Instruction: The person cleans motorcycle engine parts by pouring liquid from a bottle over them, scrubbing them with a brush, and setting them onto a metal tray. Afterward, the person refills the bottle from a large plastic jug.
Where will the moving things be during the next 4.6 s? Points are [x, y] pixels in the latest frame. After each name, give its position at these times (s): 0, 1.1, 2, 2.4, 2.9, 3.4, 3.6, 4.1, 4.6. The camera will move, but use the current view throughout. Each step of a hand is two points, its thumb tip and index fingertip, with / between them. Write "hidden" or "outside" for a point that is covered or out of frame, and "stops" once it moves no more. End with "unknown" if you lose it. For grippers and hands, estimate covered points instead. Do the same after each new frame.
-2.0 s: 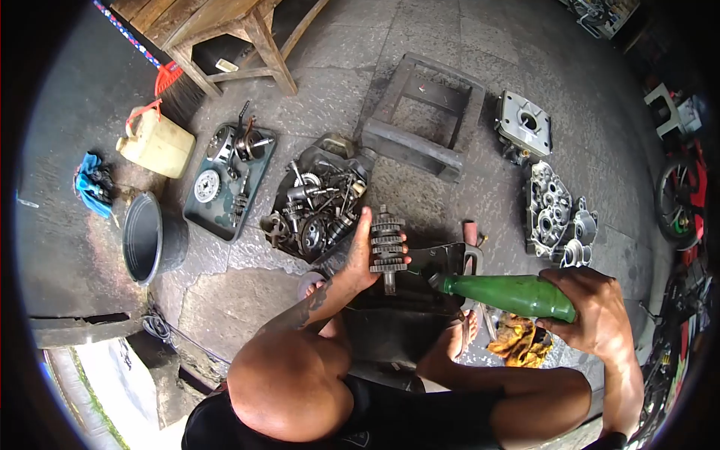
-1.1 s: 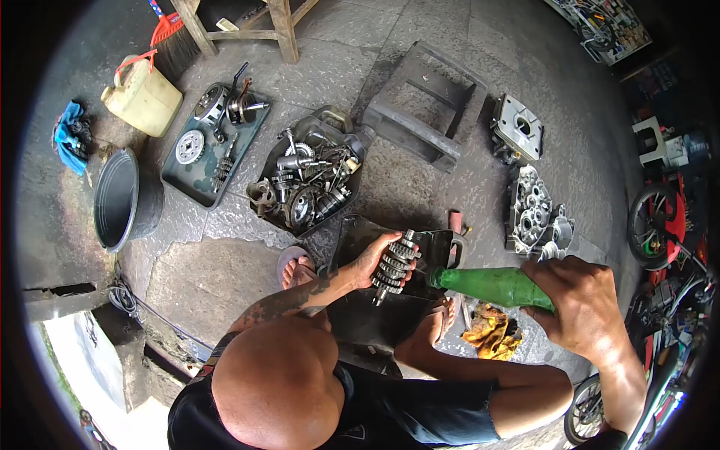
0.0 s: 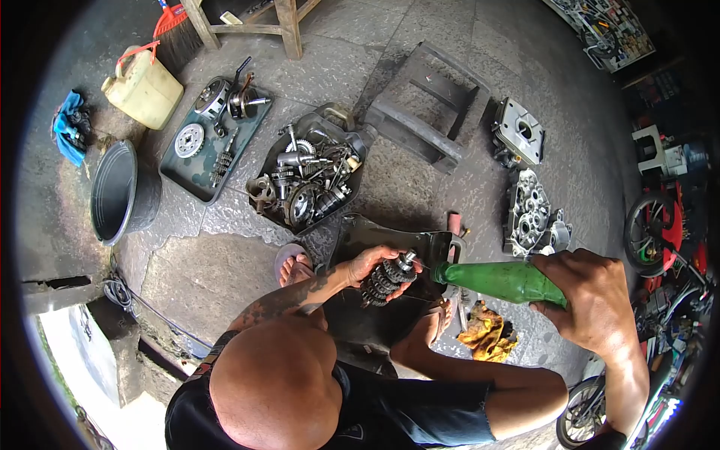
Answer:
green plastic bottle: [509, 281] [497, 296] [495, 301] [498, 295] [501, 289] [506, 276] stops
long transmission shaft with many gears: [388, 279] [386, 264] [385, 236] [384, 232] [383, 239] [388, 255] [390, 257] [384, 255] [379, 259]
green bottle cap: [439, 272] [426, 290] [432, 295] [435, 289] [432, 280] [435, 265] [431, 268] [434, 271] [428, 271]
left hand: [398, 252]/[420, 271] [391, 233]/[412, 250] [371, 205]/[394, 219] [365, 201]/[390, 213] [367, 204]/[395, 220] [383, 214]/[409, 240] [388, 217]/[411, 239] [378, 218]/[405, 240] [376, 221]/[411, 243]
right hand: [544, 305]/[544, 263] [537, 321]/[535, 276] [531, 324]/[529, 282] [534, 319]/[533, 277] [539, 312]/[540, 268] [547, 300]/[548, 255] [543, 301]/[543, 256] [544, 303]/[543, 259] [545, 299]/[545, 252]

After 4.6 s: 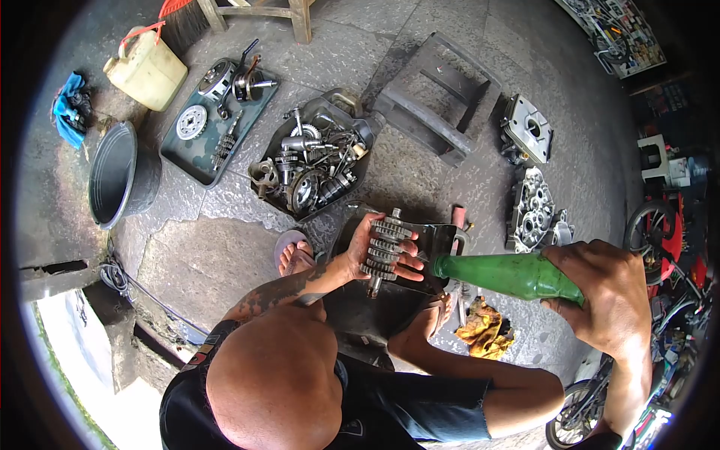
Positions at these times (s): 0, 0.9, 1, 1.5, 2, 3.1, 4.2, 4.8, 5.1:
green plastic bottle: [512, 276] [509, 278] [509, 285] [521, 268] [512, 268] [503, 277] [549, 253] [559, 219] [568, 212]
long transmission shaft with many gears: [384, 250] [385, 250] [384, 249] [385, 252] [396, 256] [395, 249] [374, 233] [243, 151] [210, 130]
green bottle cap: [438, 265] [434, 270] [432, 278] [447, 257] [441, 262] [434, 272] [516, 212] [531, 177] [544, 169]
left hand: [382, 211]/[417, 235] [381, 211]/[416, 236] [379, 210]/[415, 235] [384, 213]/[418, 238] [399, 219]/[421, 244] [387, 209]/[410, 234] [378, 188]/[392, 222] [212, 112]/[199, 119] [222, 123]/[200, 127]
right hand: [554, 301]/[558, 253] [550, 307]/[552, 260] [547, 310]/[549, 264] [560, 297]/[564, 253] [551, 292]/[552, 248] [541, 302]/[541, 258] [562, 290]/[570, 254] [573, 255]/[585, 228] [582, 250]/[598, 223]

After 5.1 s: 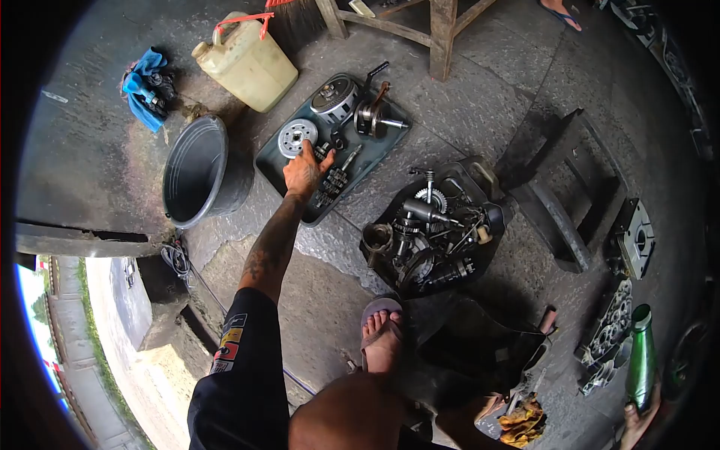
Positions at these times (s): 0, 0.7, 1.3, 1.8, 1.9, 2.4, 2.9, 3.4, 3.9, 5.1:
green plastic bottle: [640, 362] [661, 372] [645, 389] [617, 387] [603, 392] [557, 436] [559, 431] [552, 439] stops
long transmission shaft with many gears: [319, 157] [313, 171] stops
short shaft with a single gear: [406, 233] hidden hidden [413, 250] [441, 277] [496, 363] [490, 354] [488, 355] [487, 355] [501, 348]
green bottle cap: [641, 313] hidden [666, 341] [616, 336] [588, 345] [525, 413] [525, 411] [514, 420] [514, 417] [511, 412]
left hand: [335, 153]/[307, 149] [420, 235]/[396, 213] [412, 228]/[391, 204] [420, 227]/[431, 231] [433, 244]/[458, 259] [501, 331]/[509, 349] [495, 332]/[505, 339] [493, 331]/[505, 338] [493, 334]/[498, 339] [493, 362]/[507, 316]
right hand: [632, 404]/[656, 378] [628, 423]/[658, 384] [618, 438]/[648, 393] [600, 439]/[629, 390] [587, 439]/[620, 396] outside/[586, 437] outside/[589, 430] outside/[583, 436] outside/[582, 435] outside/[583, 430]

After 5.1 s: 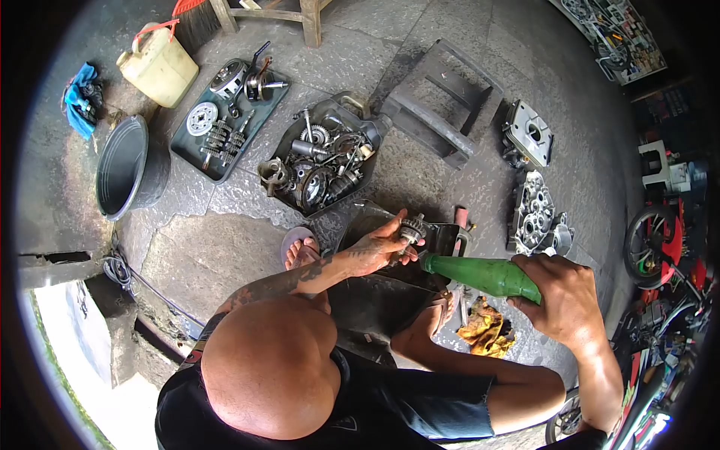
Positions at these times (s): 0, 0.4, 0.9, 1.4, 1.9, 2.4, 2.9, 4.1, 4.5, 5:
green plastic bottle: [488, 276] [489, 281] [499, 265] [489, 270] [477, 279] [492, 265] [497, 273] [516, 260] [551, 252] [555, 215]
short shaft with a single gear: [409, 234] [407, 236] [409, 238] [407, 246] [395, 236] [393, 237] [393, 240] [404, 227] [406, 237] hidden
green bottle cap: [428, 262] [430, 270] [437, 248] [427, 259] [416, 268] [424, 250] [430, 257] [464, 231] [515, 211] [527, 170]
left hand: [406, 249]/[406, 208] [403, 252]/[409, 207] [403, 224]/[417, 217] [396, 215]/[418, 238] [390, 209]/[416, 246] [391, 219]/[409, 252] [394, 219]/[410, 253] [423, 241]/[411, 219] [417, 247]/[408, 233] unknown
right hand: [520, 302]/[523, 261] [520, 304]/[524, 265] [529, 293]/[534, 253] [523, 298]/[526, 257] [512, 303]/[514, 265] [528, 293]/[532, 251] [533, 300]/[537, 259] [532, 291]/[543, 255] [573, 278]/[586, 245] unknown

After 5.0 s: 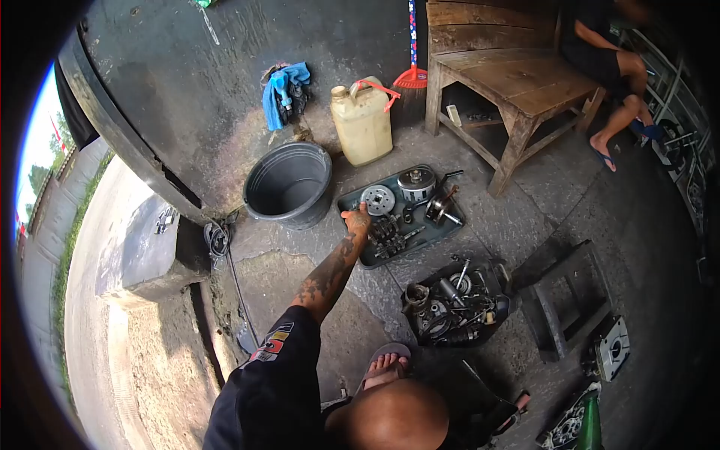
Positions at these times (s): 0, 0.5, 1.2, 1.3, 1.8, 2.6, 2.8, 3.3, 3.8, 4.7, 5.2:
green plastic bottle: [589, 429] [605, 407] [589, 399] [596, 417] [585, 410] [433, 378] [434, 379] [444, 376] hidden hidden hidden
black cut-open jerrycan pan: [472, 399] [472, 399] [472, 399] [475, 405] [495, 383] [505, 386] stops
green bottle cap: [592, 390] [612, 363] [613, 347] [624, 369] [627, 371] [453, 391] [441, 393] [447, 382] hidden hidden hidden

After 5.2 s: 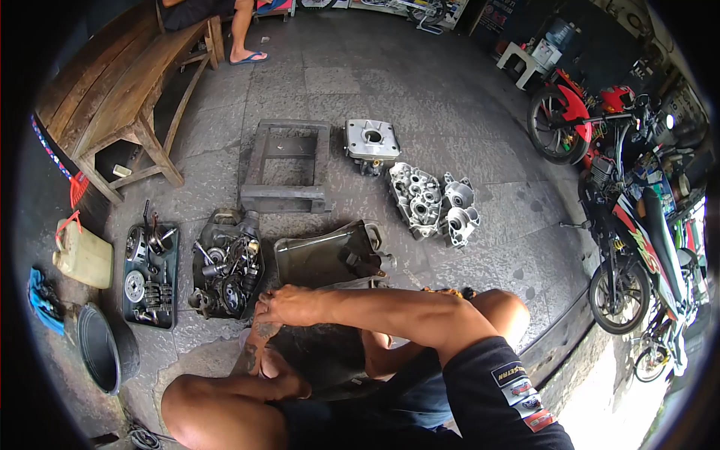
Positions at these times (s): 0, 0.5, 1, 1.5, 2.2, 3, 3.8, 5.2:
black cut-open jerrycan pan: [326, 254] [326, 254] [326, 254] [326, 254] [326, 254] [303, 261] hidden [292, 295]
large cream plastic jug with red strap: [84, 255] [84, 255] [84, 255] [84, 255] [84, 257] [87, 261] [165, 171] [272, 185]
left hand: [252, 364]/[234, 352] [280, 333]/[266, 319] [296, 309]/[285, 295] [290, 320]/[260, 284] [65, 259]/[55, 257] [61, 242]/[54, 246] [51, 161]/[43, 157] [188, 168]/[178, 155]
right hand: [278, 320]/[256, 313] [274, 313]/[253, 301] [286, 314]/[266, 312] [329, 323]/[321, 310] [332, 313]/[333, 304] [295, 261]/[295, 253] [126, 104]/[129, 75] [255, 152]/[255, 125]

